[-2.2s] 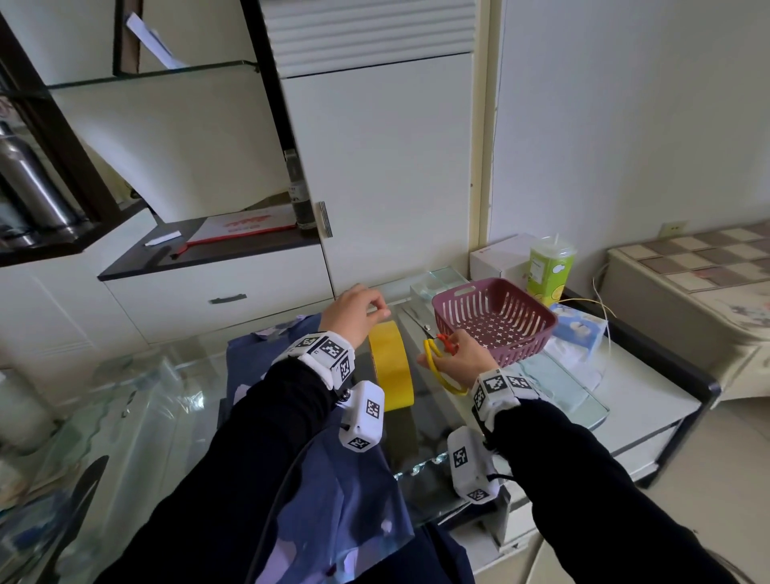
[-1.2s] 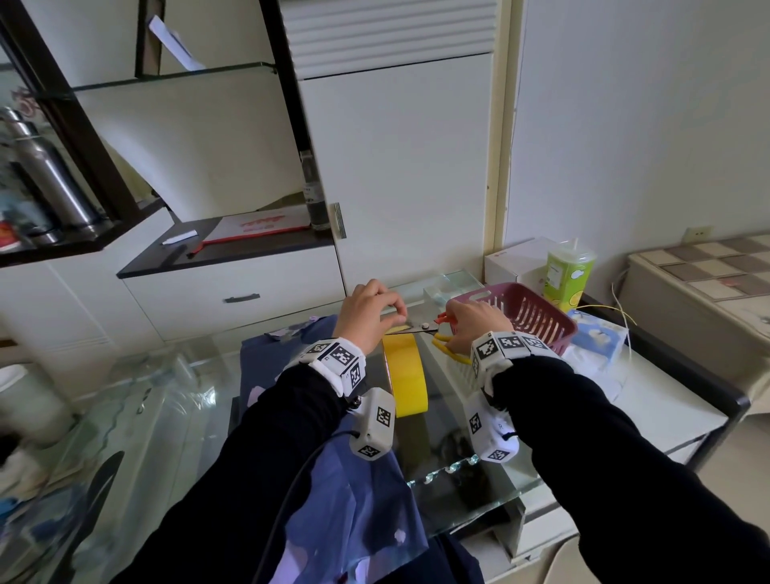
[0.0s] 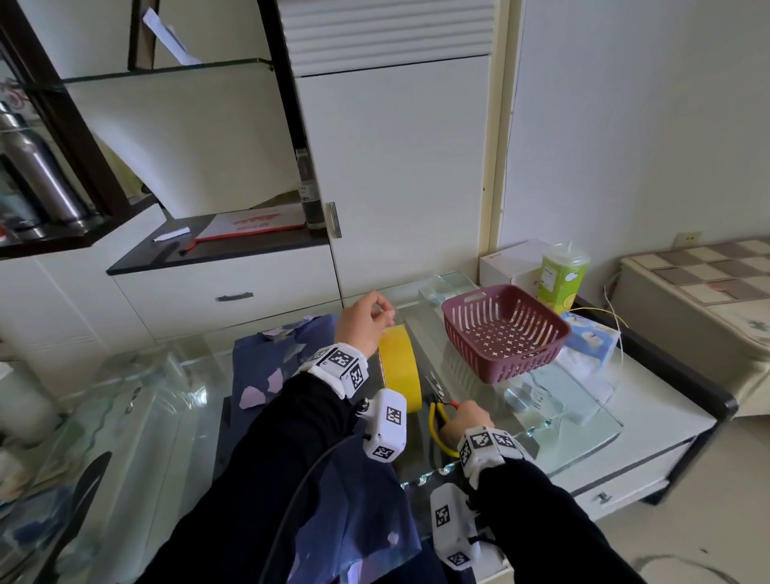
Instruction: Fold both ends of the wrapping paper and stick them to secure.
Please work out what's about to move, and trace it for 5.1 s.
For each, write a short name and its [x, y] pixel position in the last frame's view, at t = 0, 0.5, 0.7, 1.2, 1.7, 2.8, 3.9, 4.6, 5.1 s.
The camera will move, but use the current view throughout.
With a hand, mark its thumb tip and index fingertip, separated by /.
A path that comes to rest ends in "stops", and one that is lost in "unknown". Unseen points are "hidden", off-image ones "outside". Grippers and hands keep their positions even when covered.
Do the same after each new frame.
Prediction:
red and yellow scissors: [443, 412] hidden hidden hidden hidden hidden outside stops
yellow tape roll: [399, 367] [408, 366] [420, 374] [428, 374] [421, 390] [411, 487] outside [394, 582] [384, 552]
piece of clear tape: hidden hidden hidden [389, 319] [394, 344] [378, 384] [302, 449] [297, 470] [291, 481]
left hand: [390, 309]/[391, 313] [400, 309]/[402, 315] [410, 313]/[412, 319] [381, 300]/[389, 310] [400, 318]/[414, 352] [373, 366]/[406, 384] [291, 437]/[327, 455] [285, 466]/[321, 478] [276, 477]/[317, 492]
right hand: [442, 416]/[456, 420] [424, 330]/[420, 315] [423, 333]/[420, 328] [433, 327]/[431, 327] [427, 334]/[425, 333] [420, 393]/[414, 391] [414, 455]/[420, 438] [403, 483]/[429, 432] [397, 496]/[431, 430]

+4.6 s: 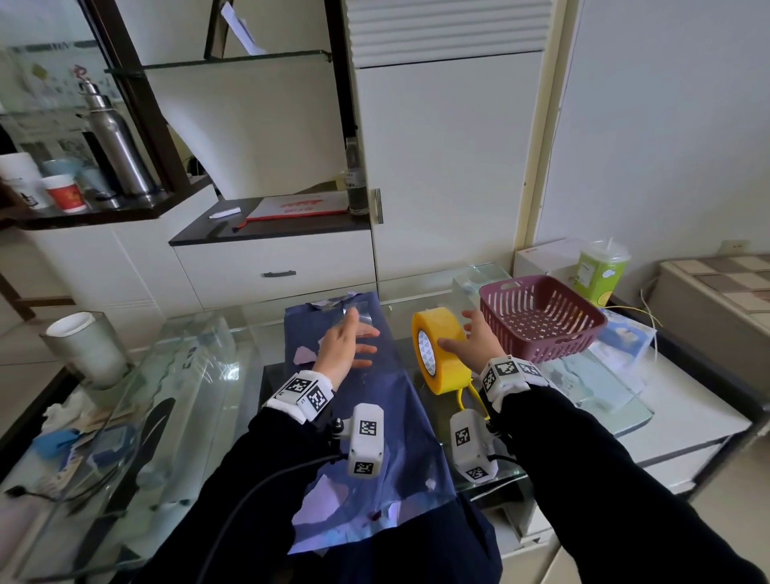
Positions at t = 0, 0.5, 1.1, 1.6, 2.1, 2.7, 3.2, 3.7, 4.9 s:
yellow tape roll: [440, 350] [434, 334] [430, 304] [505, 278] stops
box in blue wrapping paper: [343, 365] [343, 365] [343, 365] [343, 365] [343, 365] [343, 365] [416, 284] [418, 274] [369, 281]
piece of clear tape: [359, 315] [354, 320] [366, 326] [368, 332] [412, 326] [424, 313] [410, 309] stops
left hand: [352, 307]/[374, 328] [346, 312]/[372, 335] [357, 315]/[377, 335] [355, 325]/[374, 343] [372, 328]/[380, 343] [382, 365]/[361, 365] [374, 336]/[363, 352] [409, 336]/[399, 346] [382, 371]/[390, 339]
right hand: [438, 340]/[462, 312] [432, 351]/[464, 311] [427, 330]/[458, 298] [384, 326]/[385, 331] [422, 327]/[420, 328] [432, 314]/[417, 336] [416, 309]/[400, 333] [420, 311]/[403, 334] [421, 303]/[417, 320]

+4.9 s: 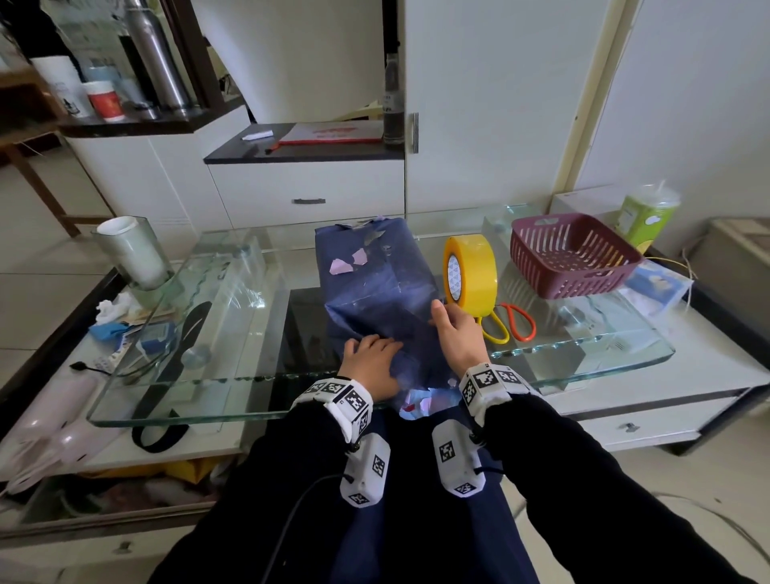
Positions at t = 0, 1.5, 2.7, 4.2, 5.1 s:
box in blue wrapping paper: [378, 287] [389, 326] [391, 326] [503, 182] [523, 156]
piece of clear tape: [426, 307] [412, 356] [407, 383] [472, 282] [491, 267]
left hand: [393, 370]/[401, 335] [402, 410]/[406, 397] [399, 414]/[398, 399] [464, 296]/[468, 282] [482, 277]/[478, 267]
right hand: [435, 299]/[430, 316] [422, 352]/[413, 373] [431, 394]/[412, 377] [499, 298]/[477, 277] [513, 282]/[492, 267]

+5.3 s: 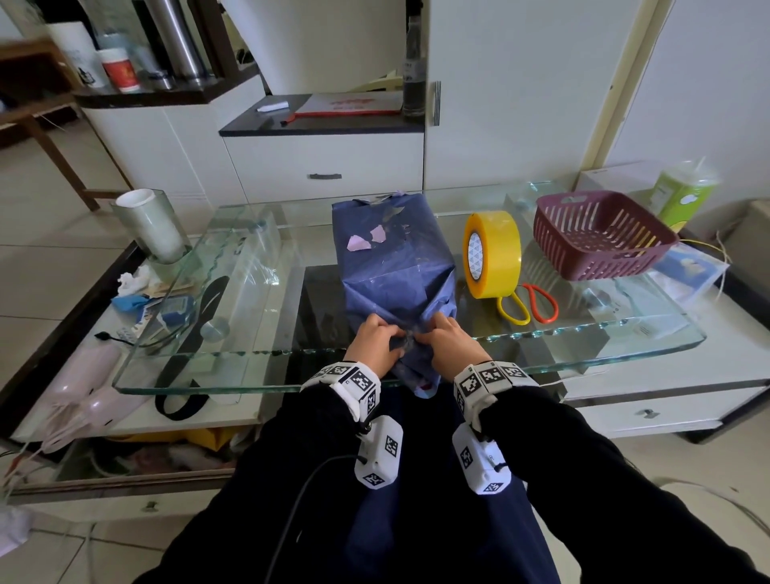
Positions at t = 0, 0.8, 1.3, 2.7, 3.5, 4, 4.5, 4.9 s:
red and yellow scissors: [523, 300] [523, 300] [523, 300] [523, 300] [523, 300] [523, 300] [435, 390] [455, 381]
yellow tape roll: [491, 254] [491, 254] [423, 308] [424, 339] [437, 374] [432, 386] [406, 359] [428, 352]
box in blue wrapping paper: [393, 264] [267, 330] stops
left hand: [400, 347]/[401, 332] [400, 315]/[408, 311] [401, 300]/[408, 275] [395, 311]/[410, 308] [413, 322]/[418, 309] [396, 300]/[397, 304] [388, 296]/[386, 295] [409, 286]/[407, 286]
right hand: [431, 349]/[414, 336] [450, 307]/[438, 305] [433, 313]/[441, 294] [402, 345]/[416, 331] [409, 359]/[423, 342] [403, 364]/[415, 343] [437, 368]/[438, 369] [468, 384]/[477, 368]

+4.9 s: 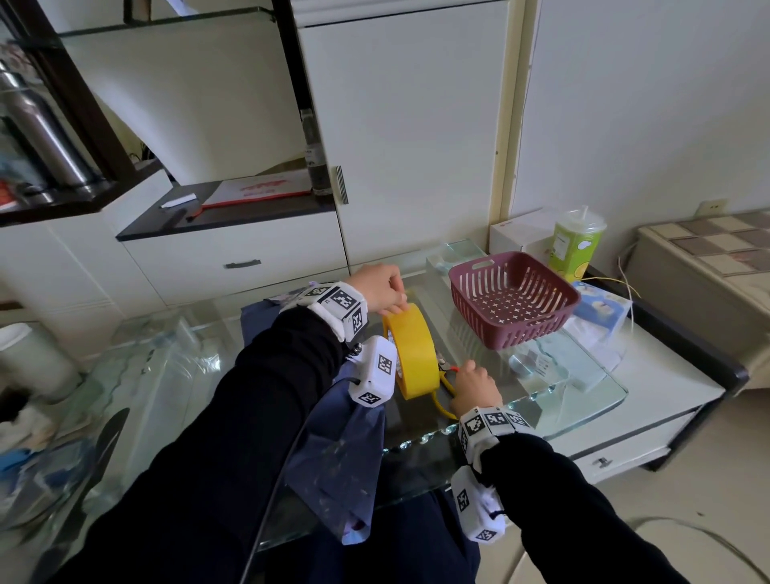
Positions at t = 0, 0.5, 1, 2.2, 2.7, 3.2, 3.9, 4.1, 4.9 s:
red and yellow scissors: [446, 385] [443, 332] [445, 340] [423, 331] [413, 386] [449, 434] stops
yellow tape roll: [410, 350] [394, 349] [393, 358] [377, 354] [376, 348] [392, 351] [402, 351] [403, 356] [379, 379]
piece of clear tape: hidden hidden hidden hidden hidden hidden [362, 280] [368, 295] [336, 310]
left hand: [401, 294]/[399, 294] [388, 299]/[383, 297] [384, 307]/[382, 307] [366, 307]/[363, 305] [367, 301]/[364, 301] [380, 302]/[379, 305] [359, 273]/[372, 294] [371, 287]/[388, 325] [337, 303]/[371, 332]
right hand: [461, 389]/[469, 373] [425, 343]/[441, 344] [442, 359]/[454, 328] [415, 343]/[437, 346] [422, 383]/[434, 382] [399, 308]/[398, 297] [402, 311]/[403, 309] [405, 314]/[404, 312] [379, 320]/[381, 318]

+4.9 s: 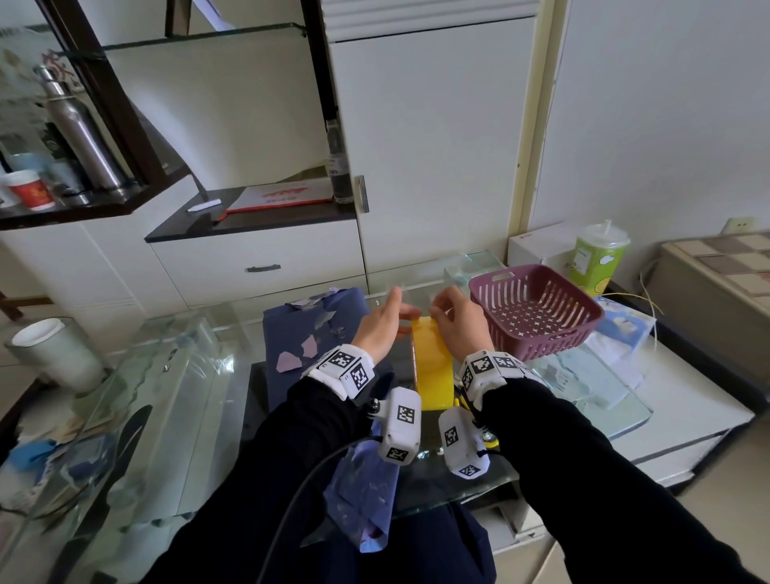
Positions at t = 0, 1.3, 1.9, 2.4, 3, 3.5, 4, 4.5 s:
yellow tape roll: [432, 361] [390, 378] [404, 379] [426, 382] [420, 398] [412, 296] stops
piece of clear tape: [396, 293] [334, 311] [338, 338] [359, 350] [355, 387] [376, 392] [383, 350] [387, 318]
left hand: [398, 286]/[427, 316] [336, 308]/[350, 338] [342, 340]/[363, 366] [361, 350]/[385, 379] [358, 388]/[378, 416] [376, 396]/[385, 427] [389, 356]/[395, 383] [376, 357]/[365, 354]
right hand: [434, 306]/[435, 305] [394, 343]/[401, 332] [401, 353]/[422, 354] [428, 353]/[433, 369] [424, 369]/[441, 363] [404, 360]/[405, 366] [388, 347]/[392, 352] [399, 312]/[401, 315]

